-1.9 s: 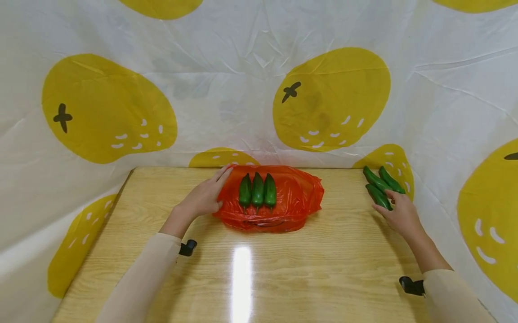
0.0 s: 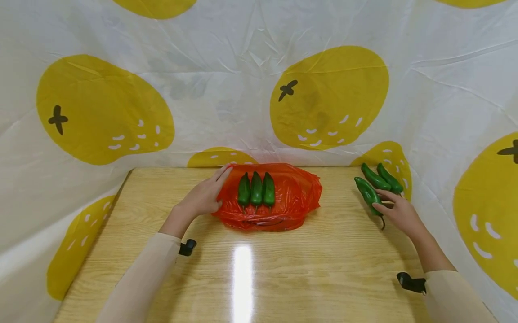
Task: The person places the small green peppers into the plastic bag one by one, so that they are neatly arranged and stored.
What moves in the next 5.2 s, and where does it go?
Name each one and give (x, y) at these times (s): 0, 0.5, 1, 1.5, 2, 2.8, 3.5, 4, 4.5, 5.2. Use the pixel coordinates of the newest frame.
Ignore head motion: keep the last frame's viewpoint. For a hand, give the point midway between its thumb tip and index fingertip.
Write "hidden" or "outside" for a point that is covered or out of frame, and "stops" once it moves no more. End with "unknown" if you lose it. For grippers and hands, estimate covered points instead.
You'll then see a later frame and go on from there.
small green pepper: (369, 195) (355, 186) (339, 178) (309, 179) (286, 184) (278, 182) (278, 187) stops
right hand: (380, 197) (367, 188) (350, 181) (320, 182) (296, 186) (287, 183) (287, 191) (285, 192) (287, 184) (290, 178)

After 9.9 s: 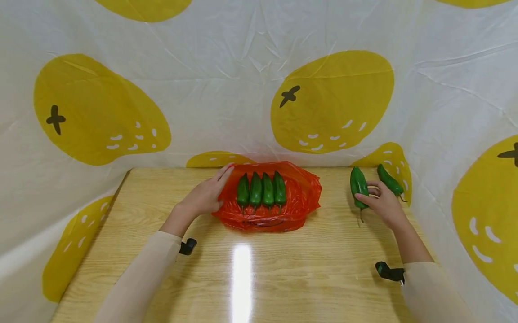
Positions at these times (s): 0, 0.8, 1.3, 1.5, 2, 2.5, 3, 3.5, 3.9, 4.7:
small green pepper: (359, 187) (335, 181) (306, 179) (295, 179) (277, 183) (263, 187) (256, 185) (251, 187) stops
right hand: (367, 189) (341, 182) (312, 180) (302, 181) (284, 184) (269, 187) (262, 189) (255, 190) (254, 191) (258, 186)

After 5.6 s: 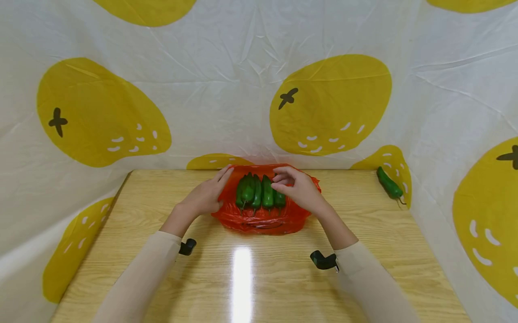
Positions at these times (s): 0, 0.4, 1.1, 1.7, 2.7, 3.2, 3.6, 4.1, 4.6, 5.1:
small green pepper: (388, 184) (388, 184) (388, 184) (388, 184) (382, 179) (377, 183) (378, 185) (381, 185) (377, 186) (367, 180)
right hand: (278, 179) (306, 167) (375, 160) (387, 173) (395, 185) (390, 188) (390, 190) (394, 193) (390, 191) (376, 187)

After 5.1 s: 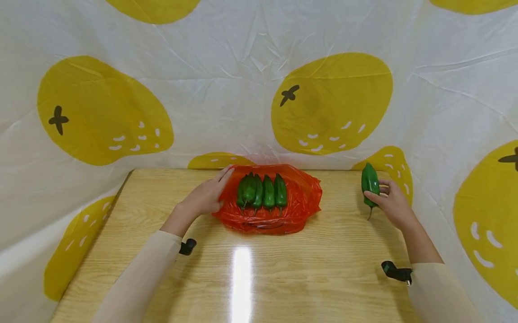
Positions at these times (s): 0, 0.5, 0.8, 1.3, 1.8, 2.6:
small green pepper: (370, 185) (351, 180) (337, 177) (313, 178) (288, 185) (270, 189)
right hand: (377, 187) (358, 181) (346, 177) (319, 180) (295, 184) (275, 191)

